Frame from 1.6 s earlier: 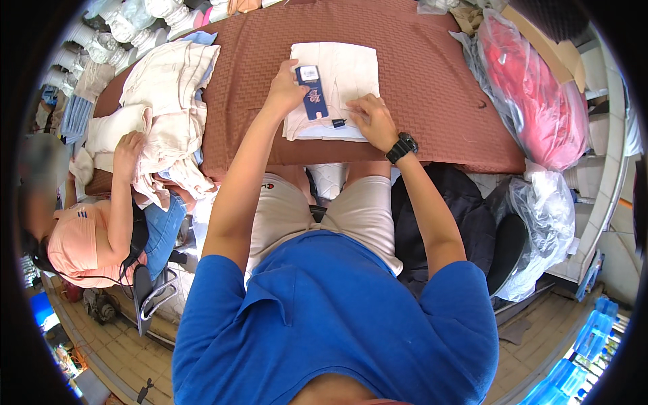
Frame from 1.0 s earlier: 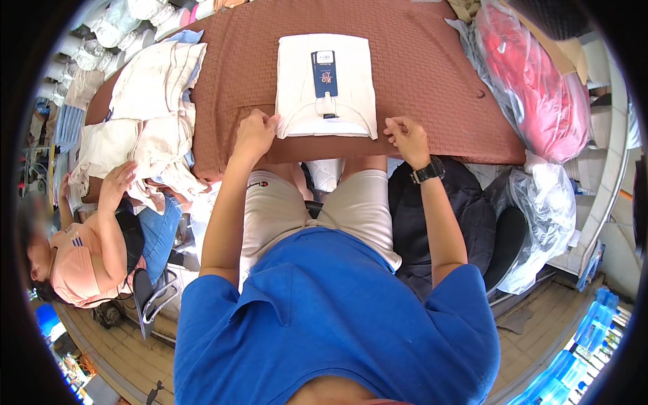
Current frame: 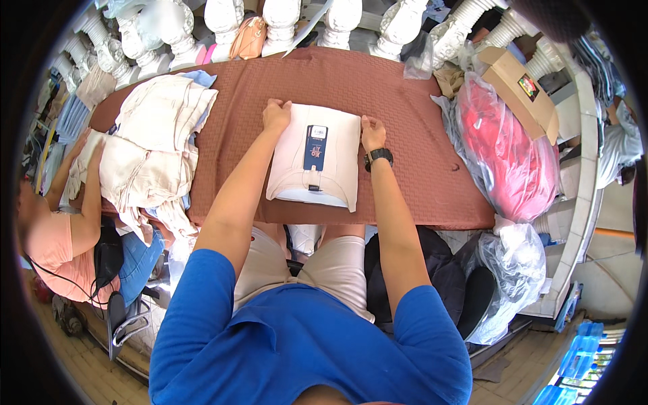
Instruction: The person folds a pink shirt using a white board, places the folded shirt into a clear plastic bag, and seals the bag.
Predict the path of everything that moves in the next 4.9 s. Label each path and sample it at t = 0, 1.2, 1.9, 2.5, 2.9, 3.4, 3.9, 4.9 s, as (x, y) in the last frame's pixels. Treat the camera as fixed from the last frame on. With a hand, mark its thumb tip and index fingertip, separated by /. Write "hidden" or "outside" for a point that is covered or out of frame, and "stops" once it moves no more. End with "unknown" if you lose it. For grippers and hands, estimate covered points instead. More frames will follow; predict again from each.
clear plastic bag: hidden hidden (430, 67) (476, 79) (466, 98) (375, 114) (325, 117) (324, 70)
left hand: (290, 104)/(280, 103) (325, 144)/(329, 127) (326, 147)/(329, 127) (343, 124)/(320, 93) (371, 110)/(359, 96) (331, 58)/(329, 64) (300, 72)/(294, 70) (294, 104)/(302, 95)
right hand: (363, 118)/(370, 119) (330, 154)/(335, 131) (423, 73)/(435, 65) (514, 89)/(519, 64) (557, 120)/(561, 87) (438, 103)/(461, 81) (365, 52)/(362, 48) (352, 111)/(353, 108)

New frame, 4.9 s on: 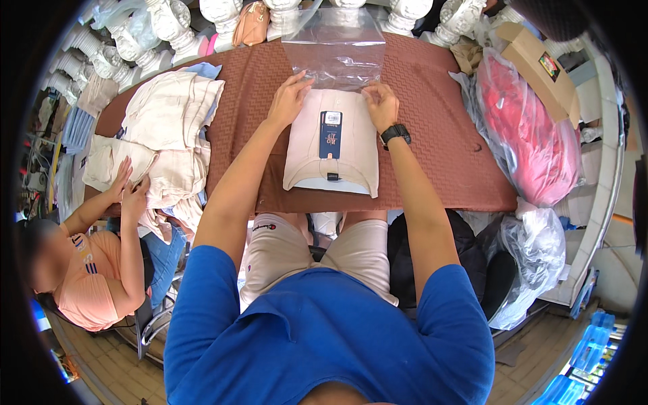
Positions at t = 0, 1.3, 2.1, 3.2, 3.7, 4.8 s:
clear plastic bag: (334, 51) (313, 64) (320, 68) (314, 73) (324, 73) (339, 78)
left hand: (306, 88)/(313, 77) (291, 86)/(314, 70) (315, 109)/(342, 92) (359, 90)/(364, 82) (360, 102)/(383, 90) (368, 118)/(390, 108)
right hand: (367, 91)/(368, 88) (355, 110)/(354, 108) (368, 114)/(363, 108) (365, 98)/(361, 91) (360, 99)/(360, 89) (363, 111)/(367, 108)

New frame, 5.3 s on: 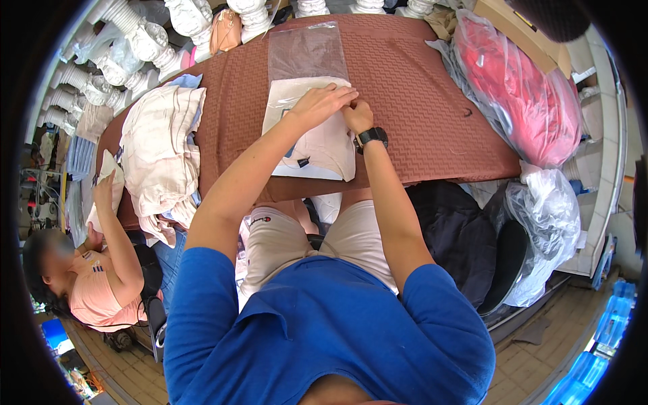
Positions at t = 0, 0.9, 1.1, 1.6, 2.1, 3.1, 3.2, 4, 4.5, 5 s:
folded pale pink shirt with tag: (309, 129) (317, 124) (316, 122) (315, 122) (306, 124) (307, 126) (308, 124) (309, 116) stops
clear plastic bag: (309, 67) (318, 73) (318, 73) (318, 73) (318, 73) (319, 74) (321, 71) stops
left hand: (341, 101)/(360, 90) (280, 139)/(266, 135) (289, 144)/(281, 140) (294, 145)/(297, 147) (270, 149)/(291, 140) (299, 138)/(298, 130) (297, 136)/(298, 128) (295, 123)/(300, 118) (290, 123)/(301, 119) (267, 132)/(298, 116)
right hand: (346, 101)/(350, 104) (345, 143)/(359, 140) (345, 138)/(357, 136) (344, 136)/(342, 142) (329, 140)/(326, 135) (325, 125)/(323, 102) (324, 112)/(318, 102) (310, 105)/(299, 96) (300, 90)/(301, 88) (296, 134)/(300, 117)

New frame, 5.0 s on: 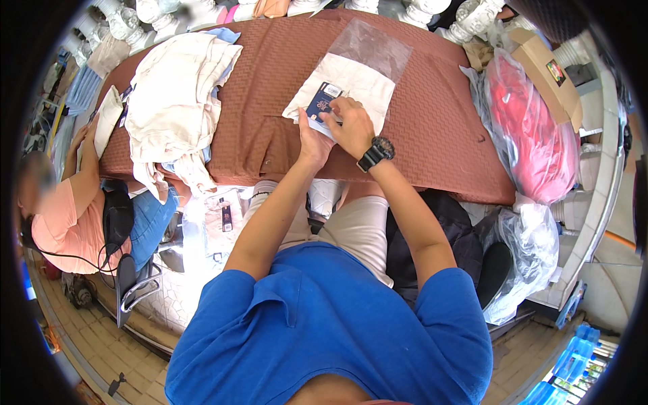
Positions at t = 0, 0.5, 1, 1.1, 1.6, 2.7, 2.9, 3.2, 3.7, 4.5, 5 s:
clear plastic bag: (361, 62) (361, 62) (361, 62) (361, 62) (363, 61) (365, 66) (369, 66) (370, 67) (366, 72) (350, 95) (345, 102)
left hand: (299, 106)/(331, 100) (298, 109)/(326, 101) (300, 108)/(328, 101) (300, 108)/(327, 101) (302, 109)/(330, 105) (327, 103)/(331, 97) (329, 99)/(333, 93) (330, 100)/(333, 94) (330, 99)/(332, 94) (341, 97)/(353, 99) (342, 92)/(340, 78)
right hand: (327, 115)/(335, 101) (322, 111)/(331, 103) (330, 100)/(337, 99) (327, 100)/(332, 97) (326, 101)/(329, 99) (360, 100)/(347, 89) (358, 97)/(356, 85) (361, 97)/(361, 92) (355, 103)/(354, 100) (330, 139)/(327, 128) (321, 154)/(318, 141)

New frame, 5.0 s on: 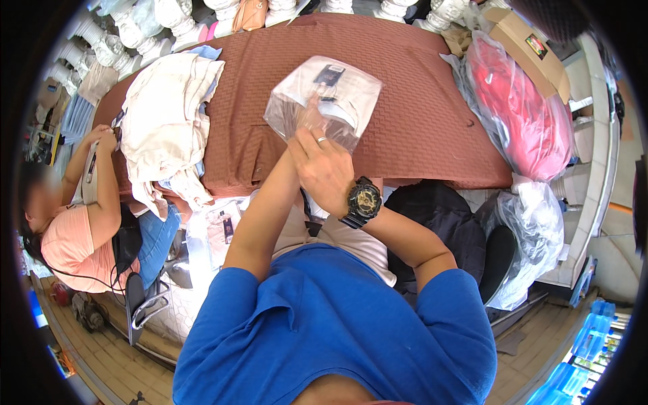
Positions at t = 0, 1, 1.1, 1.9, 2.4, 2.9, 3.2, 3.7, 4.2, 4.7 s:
clear plastic bag: (324, 103) (318, 115) (320, 115) (319, 119) (321, 119) (320, 118) (320, 116) (322, 115) (324, 120) (324, 120)
left hand: (322, 94)/(320, 81) (312, 157)/(308, 130) (308, 152)/(303, 129) (314, 151)/(328, 135) (322, 152)/(337, 139) (295, 148)/(298, 138) (291, 144)/(294, 133) (288, 144)/(286, 142) (282, 148)/(280, 142) (328, 116)/(332, 94)
right hand: (304, 156)/(300, 144) (344, 156)/(355, 135) (343, 155)/(356, 133) (354, 175)/(366, 166) (346, 183)/(359, 178) (327, 168)/(337, 140) (337, 150)/(333, 129) (352, 144)/(352, 144) (367, 152)/(366, 141) (330, 108)/(332, 87)

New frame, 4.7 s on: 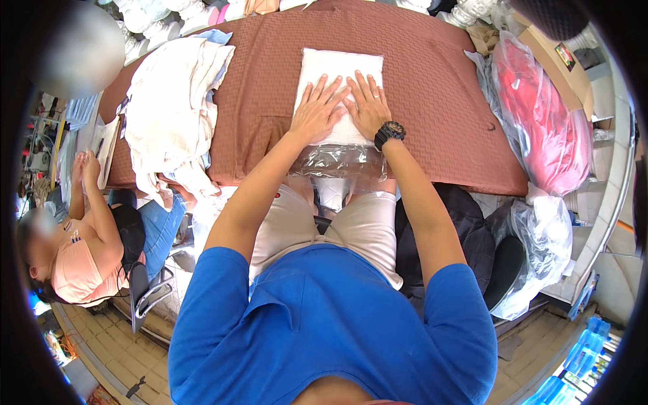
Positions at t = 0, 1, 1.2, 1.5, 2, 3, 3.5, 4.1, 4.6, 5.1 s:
left hand: (344, 109)/(349, 86) (338, 83)/(336, 62) (336, 84)/(334, 61) (326, 150)/(338, 127) (288, 164)/(293, 140) (297, 161)/(302, 154) (293, 159)/(299, 155) (296, 152)/(303, 147) (295, 134)/(296, 136) (298, 124)/(294, 135)
right hand: (347, 100)/(350, 78) (344, 80)/(350, 61) (348, 80)/(353, 59) (358, 137)/(356, 113) (397, 176)/(396, 154) (384, 172)/(383, 163) (385, 171)/(381, 162) (385, 165)/(382, 160) (387, 153)/(386, 152) (387, 132)/(389, 139)

